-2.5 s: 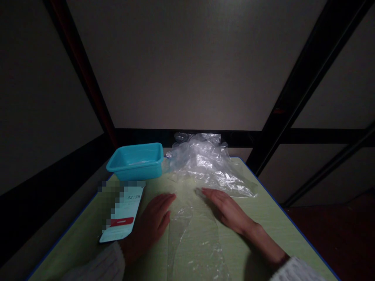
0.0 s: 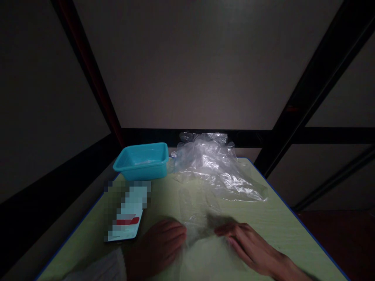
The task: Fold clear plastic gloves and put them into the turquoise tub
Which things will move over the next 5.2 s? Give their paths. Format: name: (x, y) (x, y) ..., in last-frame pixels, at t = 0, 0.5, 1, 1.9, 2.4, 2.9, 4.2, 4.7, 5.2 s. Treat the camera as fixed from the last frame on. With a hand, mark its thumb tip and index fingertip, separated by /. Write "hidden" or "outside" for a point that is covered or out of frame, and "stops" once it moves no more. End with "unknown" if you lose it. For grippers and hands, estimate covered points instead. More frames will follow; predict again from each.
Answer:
clear plastic glove: (200, 233) (200, 234) (200, 239) (202, 259) (204, 254) (200, 248) (197, 241) stops
left hand: (178, 247)/(190, 241) (178, 249)/(187, 252) (178, 252)/(188, 252) (168, 263)/(190, 258) (158, 242)/(182, 227) (158, 237)/(180, 225) (194, 231)/(209, 215) (193, 231)/(209, 215) (171, 227)/(189, 210)
right hand: (229, 239)/(219, 240) (228, 238)/(219, 243) (229, 274)/(220, 254) (243, 261)/(222, 248) (223, 215)/(209, 202) (223, 223)/(204, 219) (237, 227)/(213, 229) (234, 227)/(212, 230) (224, 233)/(216, 232)

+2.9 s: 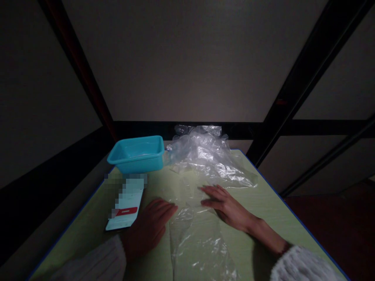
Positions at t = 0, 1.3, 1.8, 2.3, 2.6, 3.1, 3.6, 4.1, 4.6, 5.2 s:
clear plastic glove: (197, 228) (194, 221) (194, 221) (194, 221) (194, 221) (192, 220) (193, 228) (195, 229) (194, 229) (194, 237)
left hand: (157, 222)/(178, 211) (190, 216)/(204, 201) (190, 216)/(205, 201) (169, 211)/(186, 195) (163, 238)/(177, 233) (164, 255)/(176, 245) outside/(182, 252) outside/(184, 251) (169, 277)/(182, 235) (161, 263)/(175, 250)
right hand: (217, 207)/(200, 205) (229, 209)/(209, 212) (227, 210)/(207, 213) (218, 215)/(211, 215) (224, 262)/(213, 242) (222, 263)/(226, 258) (221, 272)/(218, 261) outside outside/(196, 278) (220, 279)/(222, 272)

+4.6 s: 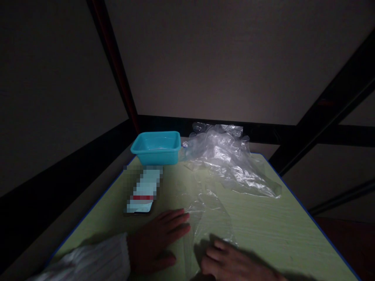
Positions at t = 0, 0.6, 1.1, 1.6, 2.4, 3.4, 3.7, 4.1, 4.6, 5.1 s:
clear plastic glove: (205, 228) (205, 235) (203, 239) (205, 236) (205, 231) (206, 220) (204, 206) (203, 199) stops
left hand: (177, 267)/(192, 231) (170, 252)/(185, 243) (174, 277)/(185, 250) (180, 239)/(191, 230) (178, 236)/(192, 229) (187, 213)/(185, 221) (185, 205)/(188, 206) (183, 200)/(189, 189) (185, 197)/(184, 183) (183, 210)/(181, 182)
right hand: (206, 280)/(202, 276) outside/(231, 279) (235, 276)/outside (235, 276)/outside (231, 236)/(223, 224) (228, 215)/(227, 226) (225, 208)/(223, 214) (223, 204)/(219, 197) (224, 202)/(222, 191) (226, 206)/(223, 191)

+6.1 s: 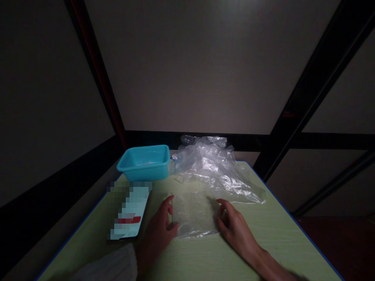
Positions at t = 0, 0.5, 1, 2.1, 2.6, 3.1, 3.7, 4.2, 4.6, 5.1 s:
left hand: (171, 224)/(174, 198) (191, 253)/(199, 218) (187, 248)/(196, 216) (181, 245)/(193, 234) (181, 244)/(192, 233) (177, 232)/(188, 230) (178, 223)/(181, 219) (175, 224)/(181, 218) (172, 223)/(179, 220) (172, 224)/(182, 220)
right hand: (220, 217)/(214, 204) (199, 260)/(195, 215) (201, 257)/(197, 214) (217, 234)/(207, 234) (218, 228)/(211, 233) (217, 226)/(214, 232) (220, 220)/(216, 223) (224, 219)/(218, 220) (225, 221)/(219, 221) (229, 220)/(221, 220)

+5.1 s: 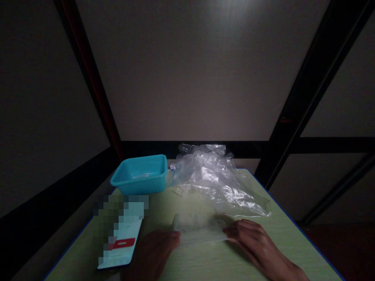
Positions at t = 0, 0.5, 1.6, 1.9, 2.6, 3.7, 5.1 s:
clear plastic glove: (200, 229) (209, 265) (208, 269) (194, 268) (193, 262) (187, 266) (189, 269)
left hand: (169, 247)/(181, 242) (174, 260)/(174, 261) (179, 271)/(183, 225) (173, 236)/(173, 207) (164, 217)/(164, 207) (161, 234)/(170, 216) (162, 242)/(175, 221)
right hand: (233, 241)/(225, 241) (240, 247)/(246, 261) (222, 234)/(224, 230) (226, 264)/(231, 251) (210, 280)/(199, 235) (208, 274)/(195, 231) (204, 236)/(203, 227)

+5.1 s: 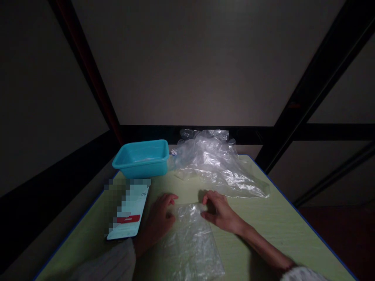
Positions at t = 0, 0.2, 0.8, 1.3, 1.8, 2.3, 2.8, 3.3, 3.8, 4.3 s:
clear plastic glove: (190, 240) (190, 241) (190, 231) (190, 228) (188, 226) (188, 227) (190, 226) (189, 223) (188, 222) (188, 218)
left hand: (165, 218)/(177, 201) (165, 219)/(177, 201) (176, 205)/(176, 206) (177, 201)/(177, 203) (173, 199)/(173, 201) (163, 244)/(178, 233) (168, 253)/(180, 225) (169, 280)/(179, 224) (171, 233)/(181, 233) (172, 234)/(181, 234)
right hand: (204, 214)/(203, 206) (198, 209)/(200, 200) (203, 204)/(204, 198) (202, 202)/(205, 201) (210, 217)/(207, 218) (211, 258)/(215, 258) (212, 257)/(217, 258) (214, 241)/(212, 246) (212, 255)/(209, 241) (208, 228)/(202, 228)

